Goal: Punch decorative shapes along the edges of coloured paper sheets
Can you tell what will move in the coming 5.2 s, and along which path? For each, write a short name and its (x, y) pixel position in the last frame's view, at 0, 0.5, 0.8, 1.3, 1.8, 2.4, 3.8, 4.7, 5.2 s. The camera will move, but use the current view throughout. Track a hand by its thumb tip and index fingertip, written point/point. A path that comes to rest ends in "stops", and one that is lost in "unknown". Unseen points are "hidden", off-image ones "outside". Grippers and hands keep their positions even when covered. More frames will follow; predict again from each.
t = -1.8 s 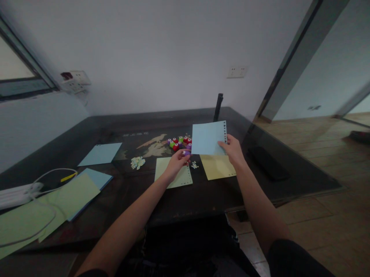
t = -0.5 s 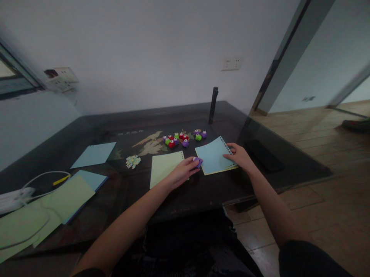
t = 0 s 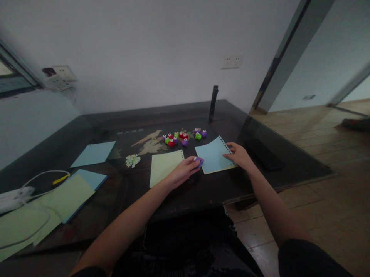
purple craft punch: (199, 162) (199, 162) (199, 157) (201, 139) (206, 139) stops
left hand: (201, 161)/(203, 161) (202, 162)/(203, 161) (202, 159)/(202, 155) (203, 142)/(203, 138) (203, 141)/(205, 135) (155, 151)/(158, 149) (162, 164)/(161, 154) stops
right hand: (224, 155)/(224, 146) (226, 152)/(227, 149) (226, 152)/(226, 149) (220, 156)/(219, 149) (219, 156)/(218, 149) (220, 158)/(219, 152) (179, 159)/(179, 151) (179, 159)/(178, 151) (180, 156)/(178, 151)

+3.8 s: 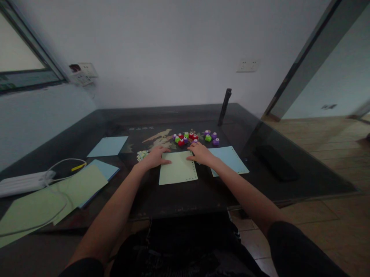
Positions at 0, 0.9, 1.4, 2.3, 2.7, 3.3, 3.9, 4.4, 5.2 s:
light green punched paper sheet: (177, 167) (177, 167) (177, 167) (177, 167) (178, 167) (178, 160) (181, 157) (178, 146) (171, 134)
left hand: (170, 162)/(170, 153) (171, 162)/(170, 154) (171, 162)/(170, 153) (171, 162)/(171, 154) (171, 162)/(171, 153) (169, 151)/(172, 149) (174, 167)/(179, 161) (171, 157)/(175, 153) (168, 147)/(168, 145)
right hand: (188, 159)/(188, 151) (188, 159)/(187, 151) (189, 156)/(188, 151) (189, 151)/(186, 151) (189, 151)/(186, 151) (192, 145)/(191, 144) (195, 142)/(195, 141) (199, 135)/(198, 137) (192, 143)/(193, 144)

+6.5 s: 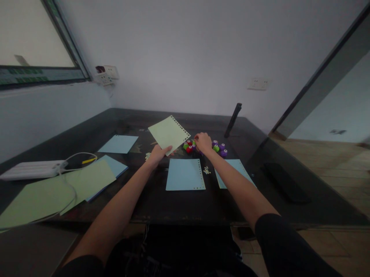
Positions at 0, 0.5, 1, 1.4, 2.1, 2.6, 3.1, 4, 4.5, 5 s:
light green punched paper sheet: (169, 135) (170, 135) (172, 136) (188, 143) (194, 146) (195, 145) (196, 146) stops
green craft punch: (194, 143) (195, 143) (204, 137) (214, 158) (211, 163) stops
left hand: (172, 147)/(173, 146) (173, 147)/(173, 145) (176, 147)/(176, 146) (191, 157)/(192, 158) (195, 163)/(196, 165) (195, 162)/(196, 165) (196, 163)/(196, 167) (197, 166)/(197, 170) stops
right hand: (195, 140)/(195, 139) (194, 145)/(195, 143) (202, 138)/(204, 136) (215, 161)/(215, 155) (210, 165)/(210, 161) (210, 165)/(210, 161) (210, 165)/(211, 162) (208, 166)/(210, 165) stops

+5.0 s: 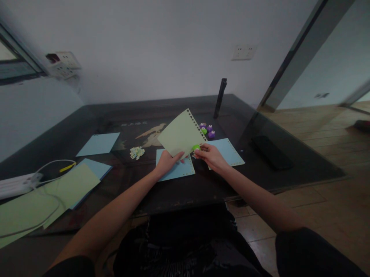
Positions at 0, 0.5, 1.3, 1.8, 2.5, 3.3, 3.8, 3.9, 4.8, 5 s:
right hand: (194, 152)/(197, 149) (194, 151)/(197, 151) (194, 151)/(198, 151) (194, 151)/(198, 150) (194, 150)/(199, 151) (195, 149)/(199, 150) (194, 150)/(197, 149) (194, 151)/(196, 148) (203, 139)/(198, 148) (200, 142)/(201, 150)

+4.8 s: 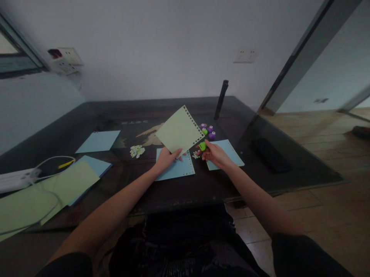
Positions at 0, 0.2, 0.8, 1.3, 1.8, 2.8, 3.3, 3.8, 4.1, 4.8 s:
light green punched paper sheet: (180, 132) (180, 131) (180, 131) (173, 130) (172, 130) (173, 131) (175, 132) (185, 138) (188, 139) (224, 148)
green craft punch: (202, 146) (201, 147) (202, 146) (205, 143) (223, 127) (218, 130) stops
left hand: (182, 150)/(183, 154) (182, 149)/(183, 153) (182, 150)/(183, 152) (178, 146)/(180, 152) (177, 146)/(178, 154) (177, 147)/(179, 152) (178, 148)/(179, 152) (182, 153)/(183, 160) (184, 155)/(183, 160) (203, 161)/(205, 155)
right hand: (204, 140)/(198, 148) (201, 143)/(202, 151) (203, 143)/(201, 148) (201, 147)/(201, 141) (219, 127)/(222, 127) (217, 130)/(218, 129) (216, 128)/(217, 127) (199, 139)/(200, 137) (200, 141)/(201, 140) (235, 151)/(237, 146)

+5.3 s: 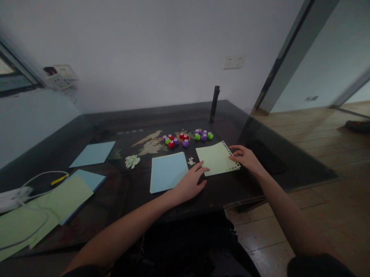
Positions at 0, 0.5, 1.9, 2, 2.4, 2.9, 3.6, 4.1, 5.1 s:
light blue punched paper sheet: (169, 171) (169, 171) (169, 171) (169, 171) (169, 171) (169, 171) (169, 171) (165, 171) (166, 156)
left hand: (205, 181)/(210, 171) (204, 183)/(210, 174) (204, 183)/(212, 177) (204, 183)/(211, 177) (194, 172)/(200, 166) (166, 163)/(165, 155) (166, 165)/(164, 155) (162, 161)/(161, 154) (161, 152)/(162, 155)
right hand: (229, 157)/(229, 149) (230, 157)/(230, 151) (229, 158)/(228, 154) (229, 158)/(228, 154) (226, 151)/(226, 150) (180, 160)/(178, 152) (180, 162)/(178, 153) (179, 155)/(183, 155) (181, 155)/(182, 154)

